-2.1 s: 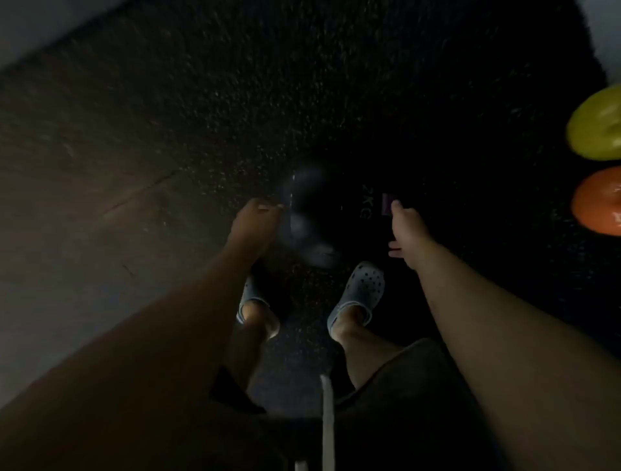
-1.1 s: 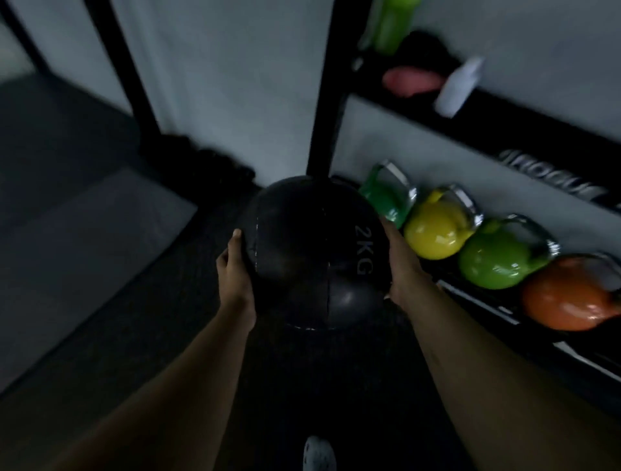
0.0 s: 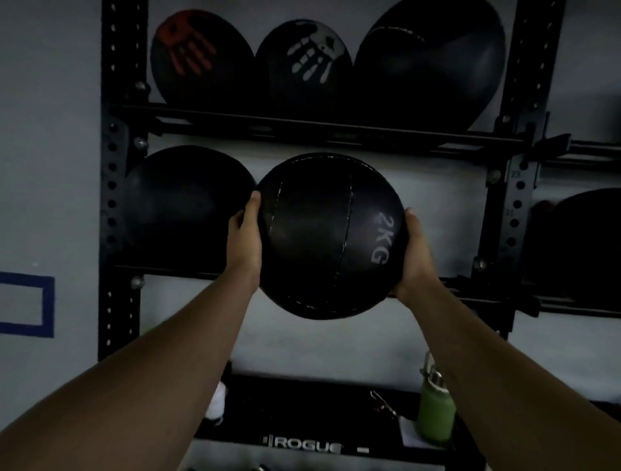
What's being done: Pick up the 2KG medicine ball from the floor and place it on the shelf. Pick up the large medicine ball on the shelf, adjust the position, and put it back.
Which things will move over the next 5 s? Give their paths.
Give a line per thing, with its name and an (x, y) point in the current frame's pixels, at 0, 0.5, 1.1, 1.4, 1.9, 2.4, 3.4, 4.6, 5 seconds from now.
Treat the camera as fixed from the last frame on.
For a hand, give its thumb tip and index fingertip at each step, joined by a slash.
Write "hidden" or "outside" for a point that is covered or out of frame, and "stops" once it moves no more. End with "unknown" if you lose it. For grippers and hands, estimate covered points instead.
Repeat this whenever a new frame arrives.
black 2KG medicine ball: (330, 235) (319, 232) (310, 239) (303, 223) stops
large black stitched medicine ball: (430, 68) (430, 68) (430, 68) (430, 68) (430, 68) (425, 74) (430, 68) (481, 123) (462, 209)
left hand: (264, 190)/(266, 201) (299, 187)/(284, 179) (302, 188)/(287, 183) (326, 163)/(314, 159) (417, 106)/(395, 105) (415, 23)/(382, 23) (413, 15)/(386, 22) (412, 97)/(386, 108) (415, 164)/(391, 175)
right hand: (401, 211)/(373, 222) (351, 193)/(358, 191) (353, 196)/(360, 194) (387, 168)/(395, 162) (497, 118)/(496, 116) (510, 40)/(506, 48) (510, 37)/(478, 47) outside/(595, 117) (588, 188)/(555, 200)

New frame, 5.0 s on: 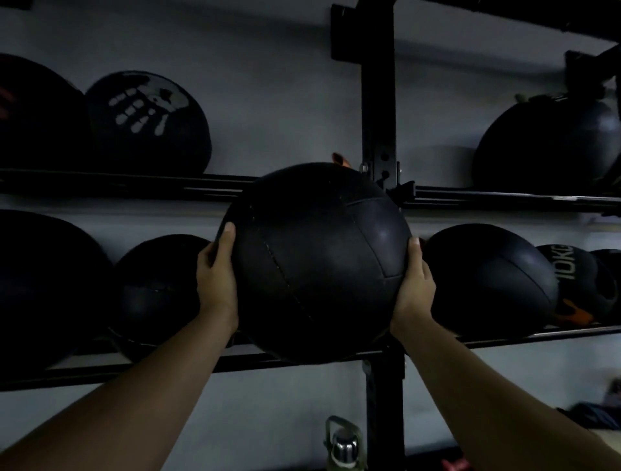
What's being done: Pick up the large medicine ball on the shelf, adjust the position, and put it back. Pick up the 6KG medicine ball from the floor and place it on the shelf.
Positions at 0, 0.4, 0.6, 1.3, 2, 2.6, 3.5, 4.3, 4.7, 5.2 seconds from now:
large black stitched medicine ball: (318, 262) (317, 287) (311, 284) (311, 282) hidden hidden hidden hidden hidden hidden
left hand: (234, 224)/(231, 233) (271, 249)/(256, 247) (276, 243)/(263, 239) (275, 257)/(259, 245) outside unknown
right hand: (409, 237)/(396, 246) (385, 251)/(383, 246) (358, 240)/(356, 233) (360, 250)/(366, 239) outside unknown

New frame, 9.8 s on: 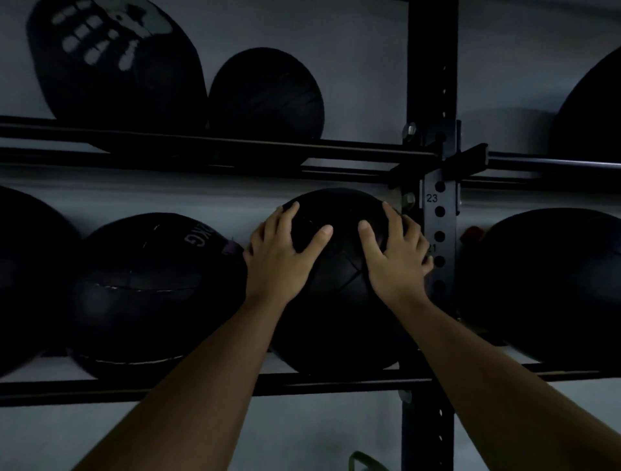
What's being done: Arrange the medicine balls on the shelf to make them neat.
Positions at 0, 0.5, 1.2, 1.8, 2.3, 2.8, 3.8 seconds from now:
black 2KG medicine ball: (155, 291) (155, 291) (115, 298) (135, 297) (168, 246) stops
large black stitched medicine ball: (340, 282) (331, 282) (258, 214) stops
left hand: (327, 227)/(297, 201) (285, 230)/(275, 208) (128, 235)/(131, 214) (104, 227)/(119, 208) outside outside (22, 28)/(21, 12)
right hand: (363, 224)/(384, 203) (348, 223)/(368, 201) (137, 241)/(168, 220) (128, 233)/(161, 221) outside outside (121, 52)/(144, 57)

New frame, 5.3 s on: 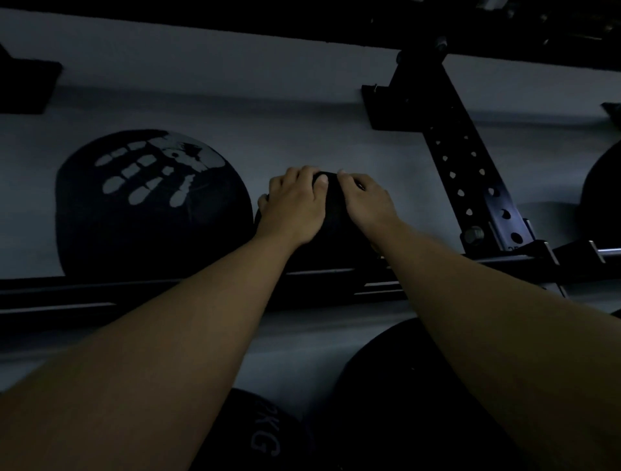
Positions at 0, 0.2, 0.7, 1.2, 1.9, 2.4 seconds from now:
black medicine ball with white handprint: (153, 206) (153, 206) (153, 206) (163, 211) (148, 208) (141, 210)
left hand: (322, 176)/(318, 173) (323, 178)/(318, 174) (315, 179)/(312, 174) (156, 133)/(157, 131) (111, 132)/(126, 129) (119, 147)/(132, 130)
right hand: (341, 170)/(344, 176) (342, 171)/(345, 178) (328, 167)/(323, 168) (181, 131)/(193, 142) (151, 131)/(181, 127) (166, 139)/(185, 130)

